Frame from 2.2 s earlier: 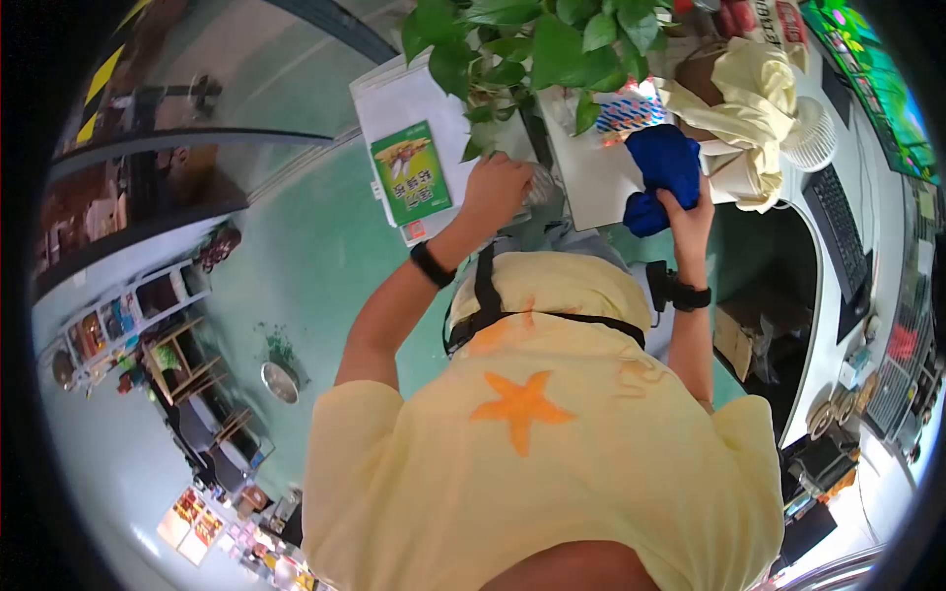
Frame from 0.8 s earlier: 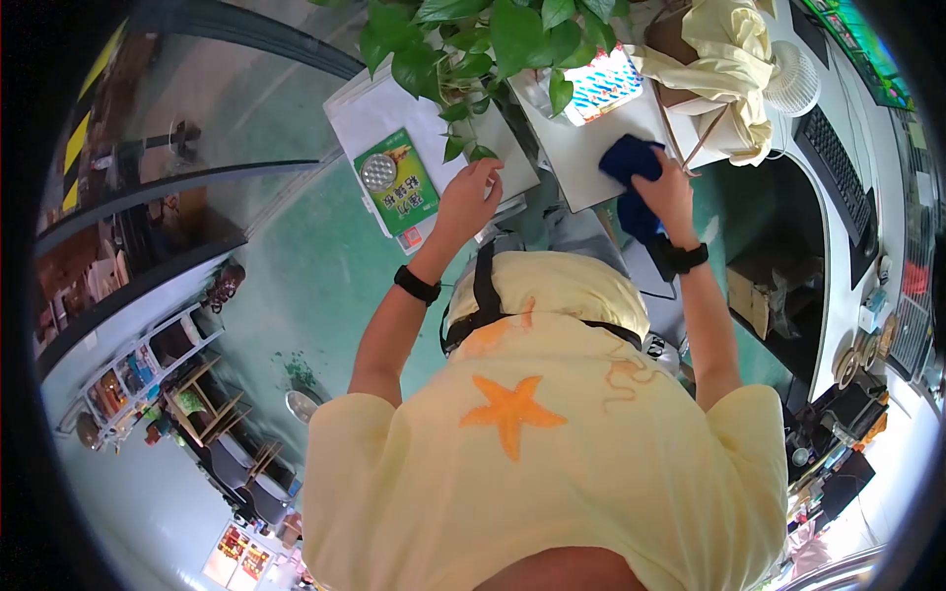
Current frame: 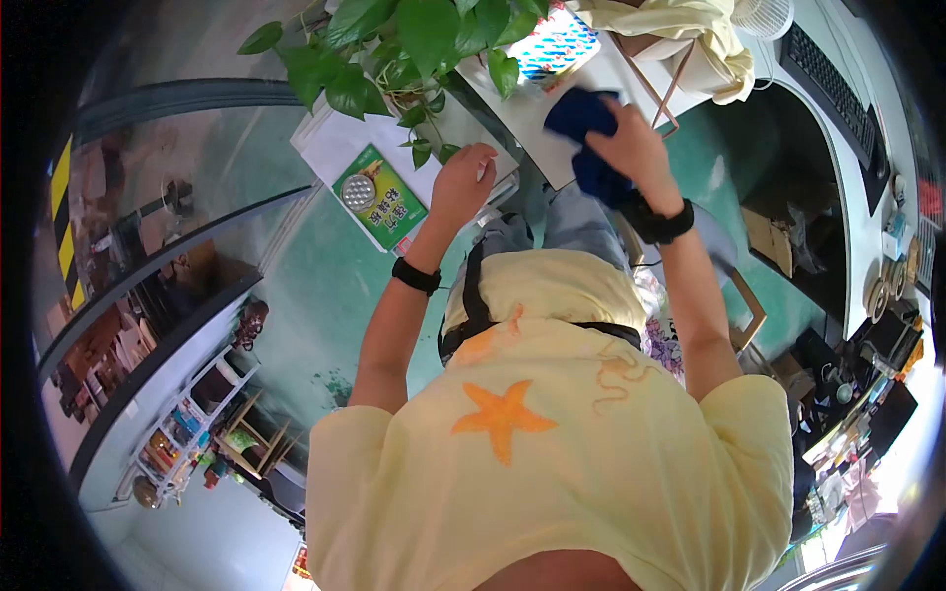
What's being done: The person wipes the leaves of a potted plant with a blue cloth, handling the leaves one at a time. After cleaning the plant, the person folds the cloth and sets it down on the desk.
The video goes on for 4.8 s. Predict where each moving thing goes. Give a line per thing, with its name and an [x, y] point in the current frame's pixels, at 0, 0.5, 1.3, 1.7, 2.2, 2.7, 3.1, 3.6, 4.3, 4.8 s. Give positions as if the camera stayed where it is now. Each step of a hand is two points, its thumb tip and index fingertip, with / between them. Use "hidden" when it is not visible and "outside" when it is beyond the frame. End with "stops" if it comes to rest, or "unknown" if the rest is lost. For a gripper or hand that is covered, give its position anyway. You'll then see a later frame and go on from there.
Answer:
blue cloth: [588, 136] [532, 165] [574, 131] [560, 128] [563, 130] [566, 126] [561, 128] [623, 109] stops
plastic bag with colorful stripes: [551, 46] [551, 46] [551, 46] [551, 46] [551, 46] [551, 46] [551, 46] [555, 49] [560, 70] [555, 77]
left hand: [492, 167]/[494, 156] [487, 167]/[487, 158] [557, 147]/[532, 106] [529, 175]/[512, 131] [525, 159]/[496, 133] [506, 122]/[484, 115] [494, 87]/[457, 71] [511, 52]/[492, 48] [535, 90]/[515, 80] [519, 96]/[502, 92]
right hand: [593, 136]/[602, 100] [540, 180]/[531, 147] [608, 147]/[608, 105] [611, 150]/[610, 97] [549, 151]/[551, 117] [547, 159]/[522, 127] [527, 150]/[507, 116] [624, 123]/[646, 90] [616, 135]/[633, 83] [614, 134]/[630, 85]

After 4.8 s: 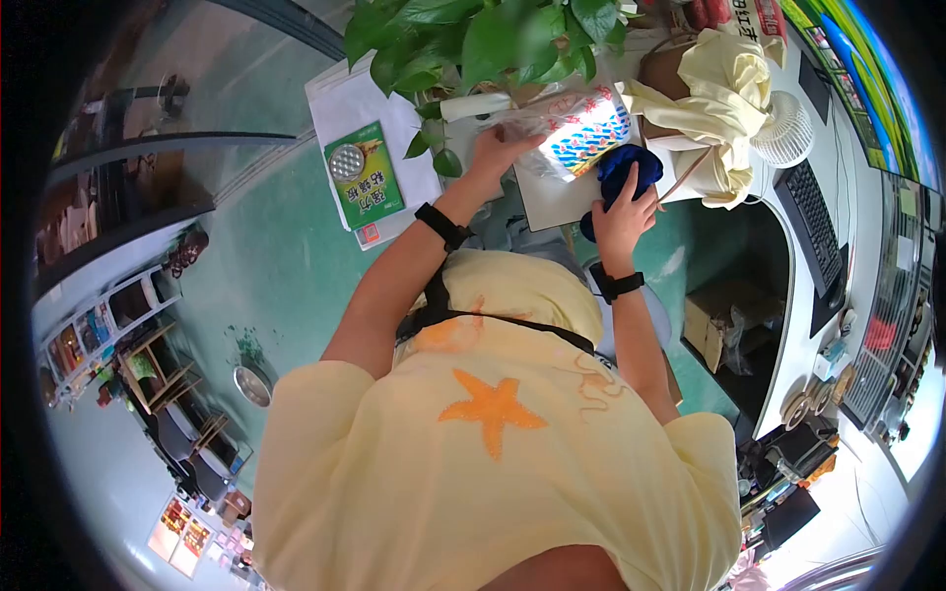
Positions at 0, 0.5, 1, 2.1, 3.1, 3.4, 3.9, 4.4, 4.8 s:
plastic bag with colorful stripes: [576, 131] [576, 131] [581, 126] [573, 116] [563, 112] stops
left hand: [539, 136]/[523, 126] [534, 107]/[525, 101] [527, 77]/[521, 74] [554, 137]/[496, 86] [534, 127]/[481, 87] [533, 134]/[479, 93] [518, 147]/[479, 119] [519, 141]/[486, 118] [512, 152]/[482, 133]
right hand: [604, 201]/[639, 164] [603, 200]/[633, 161] [606, 198]/[623, 156] [621, 186]/[644, 162] [613, 177]/[625, 150] [625, 201]/[642, 159] [614, 165]/[629, 124] [629, 195]/[637, 152] [622, 179]/[628, 131]

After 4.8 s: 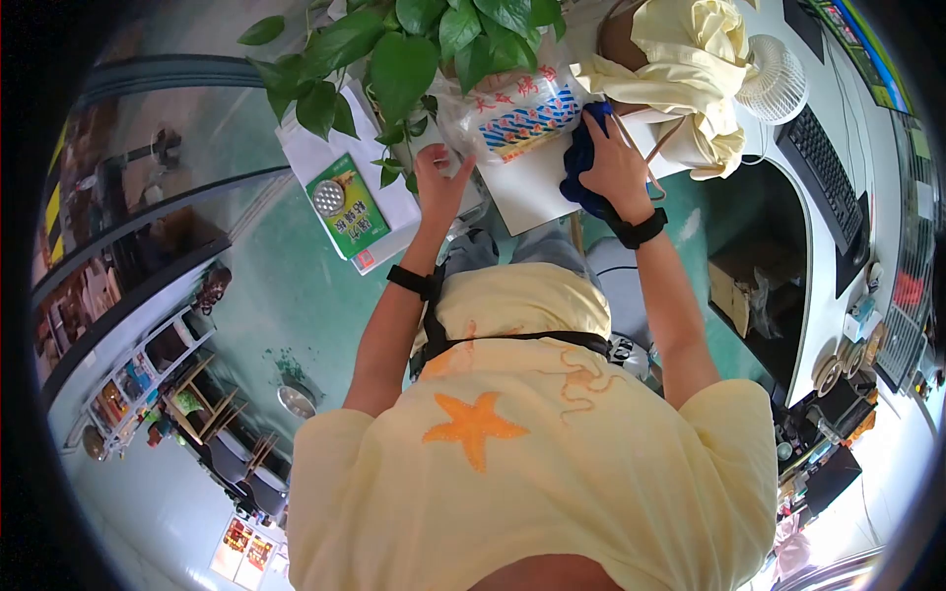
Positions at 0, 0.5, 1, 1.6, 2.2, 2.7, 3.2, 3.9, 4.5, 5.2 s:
blue cloth: [587, 160] [585, 159] [592, 188] [587, 189] [548, 203] [535, 215] [535, 246] [572, 216] [566, 228] [489, 215]
left hand: [474, 161]/[442, 147] [467, 169]/[437, 160] [463, 173]/[436, 163] [469, 169]/[445, 160] [458, 202]/[447, 189] [452, 222]/[446, 211] [463, 209]/[459, 200] [472, 211]/[469, 201] [483, 215]/[480, 206] [452, 225]/[448, 219]
right hand: [594, 167]/[590, 114] [591, 164]/[588, 116] [600, 199]/[600, 161] [599, 203]/[586, 176] [556, 206]/[548, 177] [543, 218]/[534, 184] [550, 251]/[537, 228] [583, 231]/[576, 207] [578, 245]/[566, 226] [497, 228]/[479, 215]

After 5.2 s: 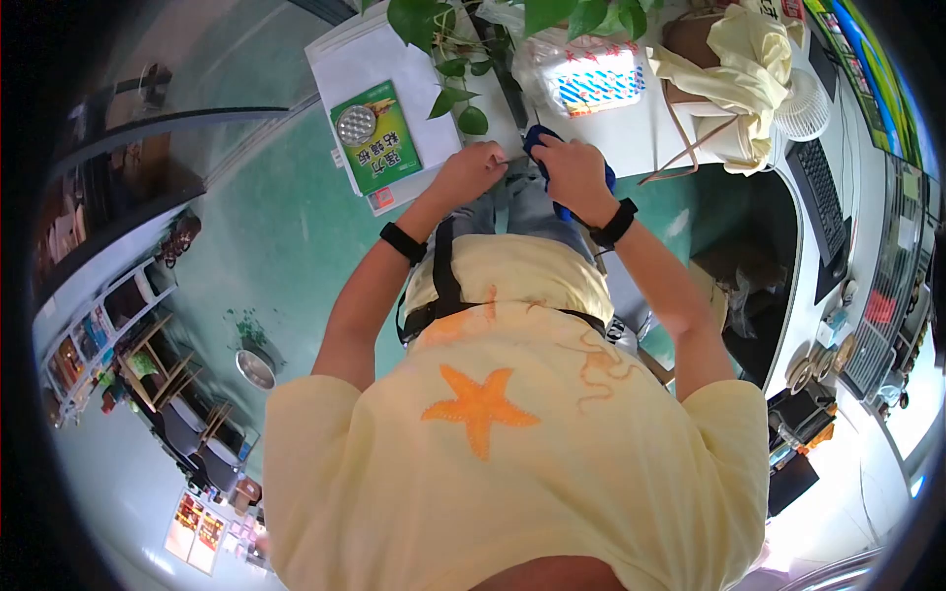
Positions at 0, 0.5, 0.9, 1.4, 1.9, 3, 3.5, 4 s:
blue cloth: [550, 163] [569, 160] [596, 137] [631, 112] [631, 68] [654, 85] [599, 70] [588, 84]
left hand: [504, 169]/[498, 162] [542, 165]/[537, 122] [557, 122]/[544, 109] [618, 115]/[621, 61] [566, 29]/outside [531, 7]/outside outside outside
right hand: [556, 177]/[540, 161] [614, 191]/[586, 163] [648, 159]/[619, 113] [662, 118]/[672, 91] [664, 88]/[669, 68] [686, 30]/[683, 6] outside outside

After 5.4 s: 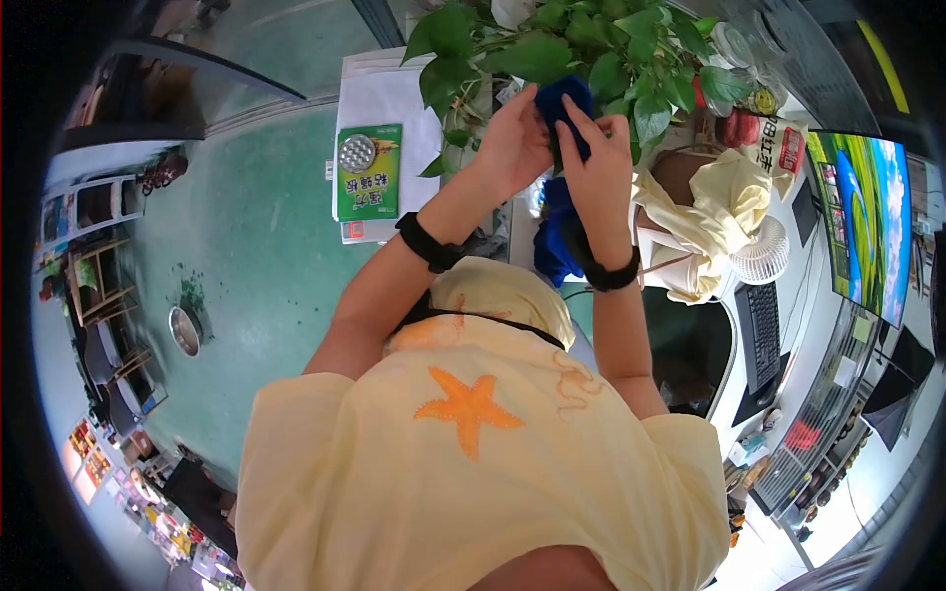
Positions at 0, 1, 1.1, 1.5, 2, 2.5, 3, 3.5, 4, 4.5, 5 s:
blue cloth: [559, 199] [597, 224] [594, 228] [586, 226] [574, 221] [570, 229] [576, 228] [602, 233] [586, 230] [578, 231] [587, 228]
left hand: [530, 85]/[563, 92] [573, 152]/[566, 142] [583, 147]/[577, 138] [593, 135]/[598, 135] [582, 121]/[590, 120] [572, 120]/[585, 119] [562, 119]/[578, 117] [622, 159]/[624, 147] [610, 155]/[605, 143] [608, 142]/[613, 145] [596, 166]/[596, 169]
right hand: [565, 128]/[570, 103] [629, 190]/[651, 188] [613, 189]/[630, 188] [619, 142]/[628, 126] [583, 180]/[587, 157] [592, 141]/[598, 122] [591, 200]/[591, 173] [651, 196]/[656, 188] [618, 194]/[634, 176] [618, 177]/[622, 148] [636, 192]/[640, 178]

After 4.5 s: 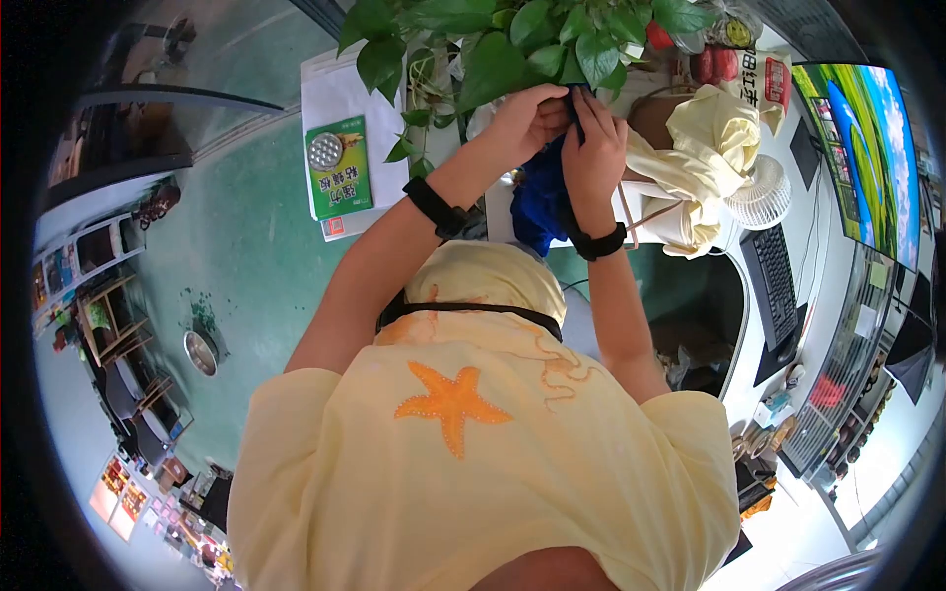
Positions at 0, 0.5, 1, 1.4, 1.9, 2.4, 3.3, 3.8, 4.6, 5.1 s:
blue cloth: [544, 189] [556, 185] [551, 183] [545, 186] [542, 190] [545, 187] [544, 171] [540, 170] [565, 167] [577, 172]
left hand: [561, 90]/[567, 93] [549, 117]/[553, 121] [501, 236]/[499, 230] [532, 305]/[528, 289] [530, 278]/[529, 272] [530, 93]/[529, 64] [534, 33]/[569, 47] [528, 30]/[575, 47] [521, 41]/[559, 54] [575, 87]/[569, 67]
right hand: [579, 125]/[577, 95] [603, 139]/[605, 124] [605, 116]/[606, 110] [585, 129]/[592, 120] [591, 137]/[598, 123] [594, 102]/[598, 85] [565, 67]/[569, 43] [558, 75]/[565, 46] [619, 121]/[598, 121] [644, 128]/[628, 109]

